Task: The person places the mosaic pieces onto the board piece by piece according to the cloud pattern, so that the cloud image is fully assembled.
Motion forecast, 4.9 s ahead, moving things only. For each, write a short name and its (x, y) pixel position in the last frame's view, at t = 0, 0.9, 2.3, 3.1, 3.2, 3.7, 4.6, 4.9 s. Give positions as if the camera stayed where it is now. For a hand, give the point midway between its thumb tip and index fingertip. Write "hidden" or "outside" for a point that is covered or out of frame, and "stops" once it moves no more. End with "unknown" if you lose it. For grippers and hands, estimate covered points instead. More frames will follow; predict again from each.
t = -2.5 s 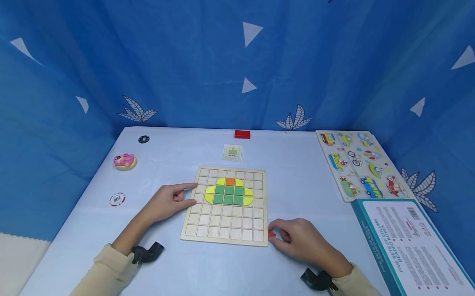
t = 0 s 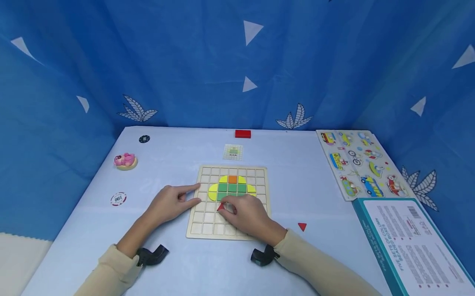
red triangle mosaic piece: (295, 248) (295, 248) (295, 248) (295, 248) (295, 247) (292, 243) (258, 221) (237, 212)
right hand: (218, 210) (244, 218) (277, 221) (293, 249) (294, 250) (292, 248) (257, 226) (236, 217)

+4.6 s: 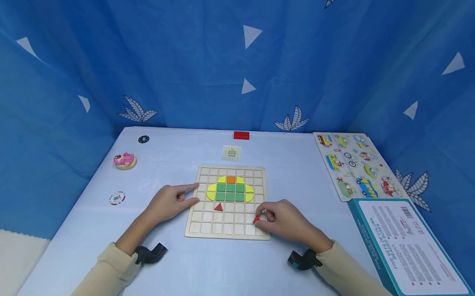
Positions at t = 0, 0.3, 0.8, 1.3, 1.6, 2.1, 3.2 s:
red triangle mosaic piece: (256, 220) (235, 211) (229, 208) stops
right hand: (255, 225) (234, 216) (227, 211) (231, 207) (259, 206) (300, 230) unknown

